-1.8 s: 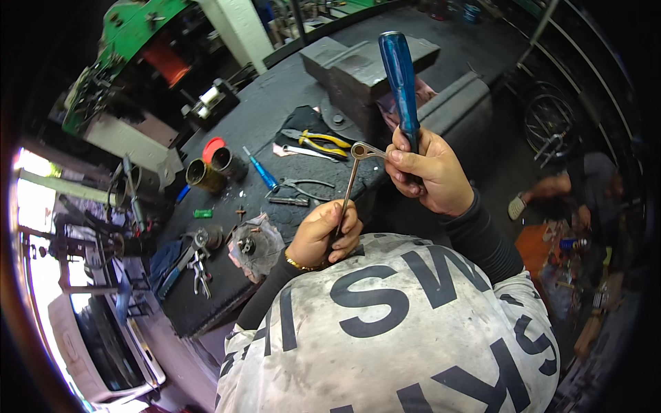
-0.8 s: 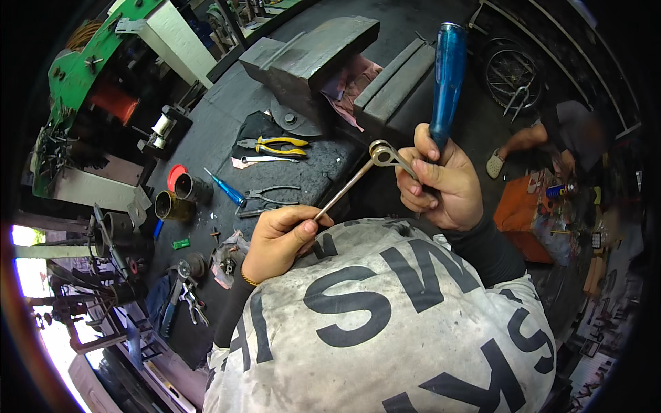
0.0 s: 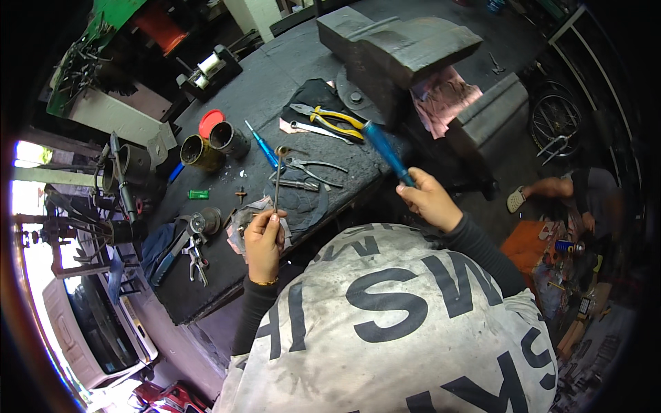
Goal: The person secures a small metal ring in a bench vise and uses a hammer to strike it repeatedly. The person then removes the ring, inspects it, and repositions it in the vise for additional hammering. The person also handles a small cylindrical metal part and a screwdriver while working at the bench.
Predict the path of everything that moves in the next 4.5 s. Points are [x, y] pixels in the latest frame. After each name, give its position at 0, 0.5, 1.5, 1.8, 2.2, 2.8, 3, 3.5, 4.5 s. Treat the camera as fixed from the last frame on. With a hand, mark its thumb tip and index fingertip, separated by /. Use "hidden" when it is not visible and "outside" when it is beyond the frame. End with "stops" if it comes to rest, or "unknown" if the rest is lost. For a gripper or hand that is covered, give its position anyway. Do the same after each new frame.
metal quick-release skewer with ring lever: [277, 188] [289, 195] [496, 254] [513, 268] [530, 283] [549, 317] [545, 318] [555, 326] [552, 332]
large blue-handled screwdriver: [397, 165] [303, 133] hidden hidden hidden hidden hidden hidden hidden
left hand: [277, 215]/[287, 214] [295, 227]/[303, 221] [492, 255]/[486, 255] [461, 231]/[456, 231] [529, 285]/[524, 285] [545, 332]/[541, 328] [538, 338]/[535, 331] [509, 356]/[503, 352] [531, 345]/[527, 337]
right hand: [398, 190]/[400, 188] [370, 185]/[368, 175] [427, 367]/[424, 364] [461, 372]/[460, 370] [543, 348]/[543, 346] [554, 323]/[546, 323] [545, 317]/[544, 320] [554, 328]/[553, 328] [552, 335]/[549, 334]

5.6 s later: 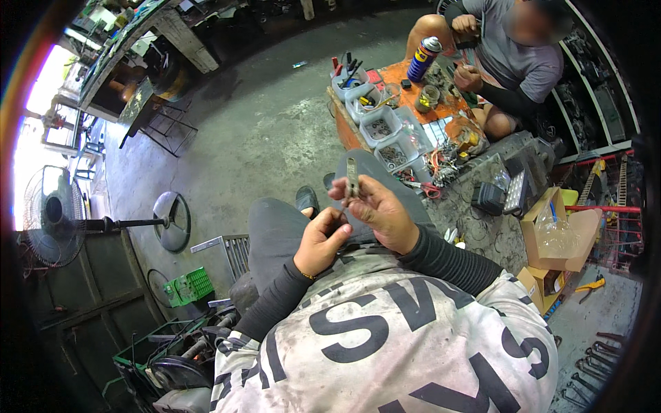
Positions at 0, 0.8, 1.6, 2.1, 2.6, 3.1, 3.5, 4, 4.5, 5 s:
metal quick-release skewer with ring lever: [351, 188] [265, 221] [251, 230] [255, 222] [303, 226] [317, 211] [376, 117] [484, 54] [469, 49] [365, 65]
left hand: [347, 225]/[345, 223] [270, 227]/[272, 220] [231, 209]/[245, 222] [236, 195]/[256, 198] [270, 215]/[310, 205] [273, 208]/[266, 202] [264, 209]/[257, 204] [272, 211]/[264, 203] stops
right hand: [350, 204]/[337, 184] [363, 227]/[354, 202] [364, 226]/[356, 203] [362, 223]/[356, 201] [312, 225]/[318, 232] [350, 187]/[356, 209] [422, 112]/[415, 146] [541, 111]/[515, 133] [532, 107]/[502, 131] [472, 81]/[453, 122]

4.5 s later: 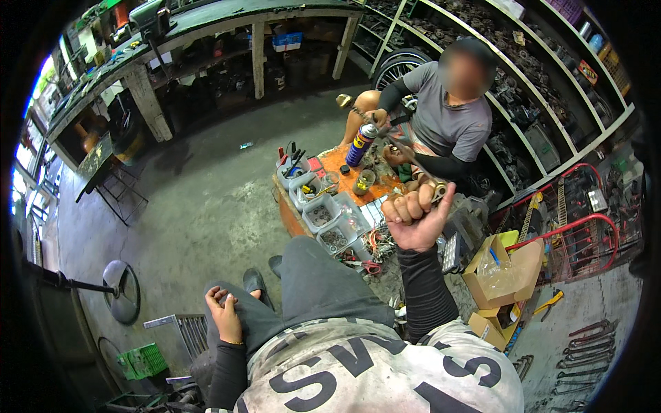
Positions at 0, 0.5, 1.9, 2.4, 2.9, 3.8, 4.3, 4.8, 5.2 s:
metal quick-release skewer with ring lever: [396, 144] [308, 172] [270, 290] [267, 305] [269, 299] [272, 295] [276, 306] [278, 301] [282, 303]
left hand: [228, 296]/[219, 288] [229, 295]/[219, 286] [234, 318]/[222, 296] [244, 324]/[231, 312] [229, 323]/[218, 312] [235, 319]/[212, 287] [252, 324]/[244, 320] [246, 325]/[239, 323] [250, 330]/[239, 330]
right hand: [452, 183]/[426, 210] [397, 177]/[382, 214] [347, 246]/[347, 282] unknown

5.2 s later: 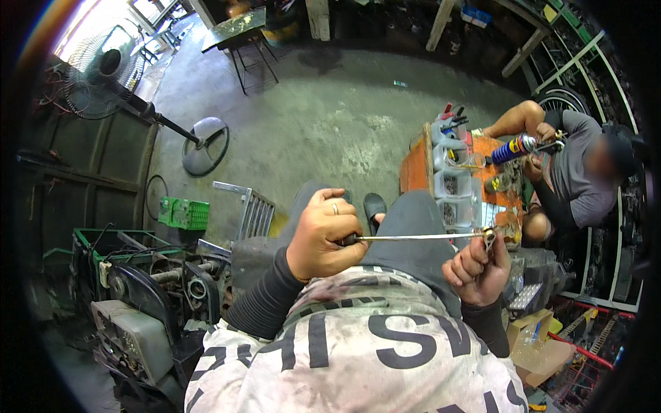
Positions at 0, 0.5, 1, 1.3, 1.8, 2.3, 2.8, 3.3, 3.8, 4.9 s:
metal quick-release skewer with ring lever: [411, 237] [395, 239] [342, 192] [264, 118] [364, 103] [400, 45] outside outside [193, 75] hidden
left hand: [358, 243]/[349, 237] [339, 248]/[327, 241] [297, 213]/[286, 216] [245, 165]/[240, 179] [329, 123]/[327, 129] [375, 47]/[364, 50] outside [243, 0]/[246, 3] [197, 72]/[197, 75] outside
right hand: [506, 225]/[487, 261] [482, 222]/[468, 261] [436, 218]/[418, 219] [382, 243]/[378, 239] [408, 159]/[400, 156] [447, 35]/[436, 41] outside outside outside outside

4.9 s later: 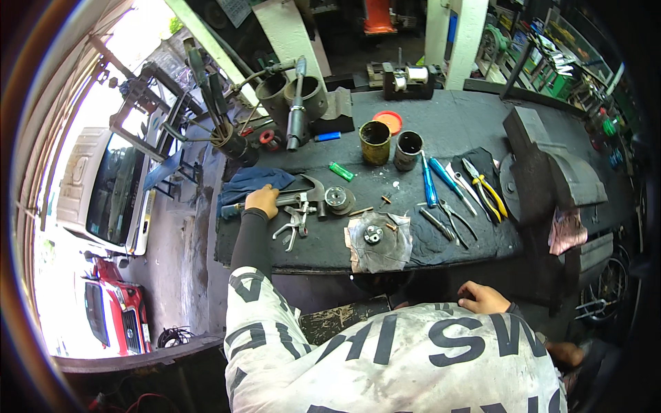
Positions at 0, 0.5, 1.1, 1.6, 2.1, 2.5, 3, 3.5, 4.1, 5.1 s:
metal quick-release skewer with ring lever: hidden [243, 213] [384, 305] [518, 225] [548, 208] [551, 206] [560, 205] stops
claw hammer with blue handle: [281, 200] [252, 203] [436, 287] [602, 333] [626, 290] [615, 267] [631, 202] [613, 195] [626, 177] [637, 161]
left hand: [271, 204]/[274, 194] [240, 229]/[232, 219] [403, 322]/[398, 304] [516, 244]/[512, 248] [551, 220]/[551, 220] [554, 218]/[551, 217] [561, 217]/[560, 218] [555, 214]/[556, 218] [557, 213]/[556, 222] [562, 217]/[560, 226]
right hand: [460, 304]/[462, 294] [443, 300]/[443, 287] [433, 304]/[390, 288] [595, 340]/[590, 330] [626, 286]/[623, 282] [616, 264]/[611, 268] [633, 217]/[633, 207] [620, 198]/[621, 189] [625, 189]/[626, 181] [636, 169]/[634, 165]

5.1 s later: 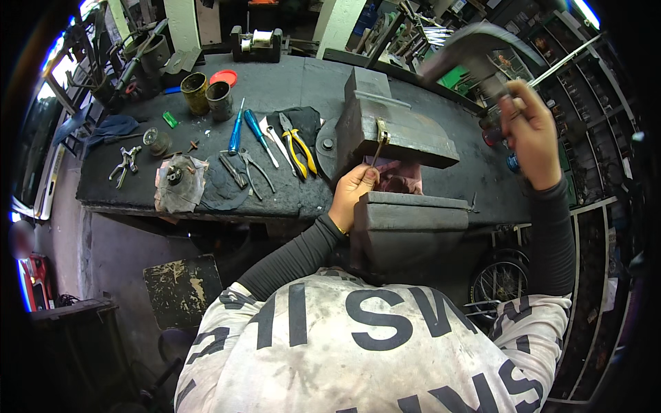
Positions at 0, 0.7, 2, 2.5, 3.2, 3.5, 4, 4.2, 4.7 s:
metal quick-release skewer with ring lever: [377, 155] [380, 156] [452, 177] [459, 190] [465, 200] [480, 208] [399, 278] [389, 312] [380, 292]
claw hammer with blue handle: [501, 91] [456, 112] [450, 305] [451, 245] [456, 193] stops
left hand: [375, 170]/[379, 184] [375, 173]/[376, 188] [434, 175]/[449, 177] [450, 193]/[456, 189] [458, 206]/[470, 196] [478, 244]/[497, 236] [337, 222]/[347, 195] [371, 316]/[383, 294] [334, 291]/[329, 286]
right hand: [500, 102]/[499, 101] [468, 115]/[472, 109] [459, 301]/[449, 302] [450, 242]/[450, 234] [479, 200]/[469, 188] [492, 239]/[479, 231] [433, 299]/[421, 296] [406, 317]/[404, 311] [427, 296]/[417, 297]

